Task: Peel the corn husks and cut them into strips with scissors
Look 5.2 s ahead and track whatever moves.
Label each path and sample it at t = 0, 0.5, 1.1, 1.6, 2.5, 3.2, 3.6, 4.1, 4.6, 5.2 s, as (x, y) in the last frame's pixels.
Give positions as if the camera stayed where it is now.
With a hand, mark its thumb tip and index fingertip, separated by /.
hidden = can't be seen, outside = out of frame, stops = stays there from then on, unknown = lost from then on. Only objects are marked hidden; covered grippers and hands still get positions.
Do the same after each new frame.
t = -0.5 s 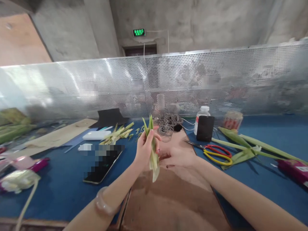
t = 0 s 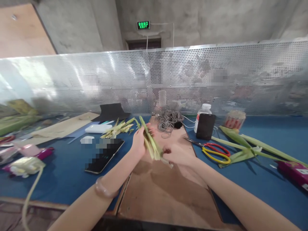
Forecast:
bunch of pale green corn husks: (151, 141) (151, 141) (157, 140) (157, 142) (159, 139) (156, 140) (155, 140) (157, 139) (156, 140) (156, 143)
left hand: (145, 126)/(149, 125) (147, 128)/(148, 129) (160, 134)/(158, 130) (160, 134)/(161, 131) (162, 137)/(164, 132) (159, 140)/(162, 140) (157, 138)/(160, 141) (156, 130)/(162, 136) (154, 128)/(159, 133) (152, 127)/(159, 130)
right hand: (166, 157)/(165, 160) (166, 149)/(163, 148) (164, 151)/(162, 149) (164, 154)/(162, 154) (162, 154)/(161, 142) (163, 156)/(162, 158) (162, 156)/(164, 161) stops

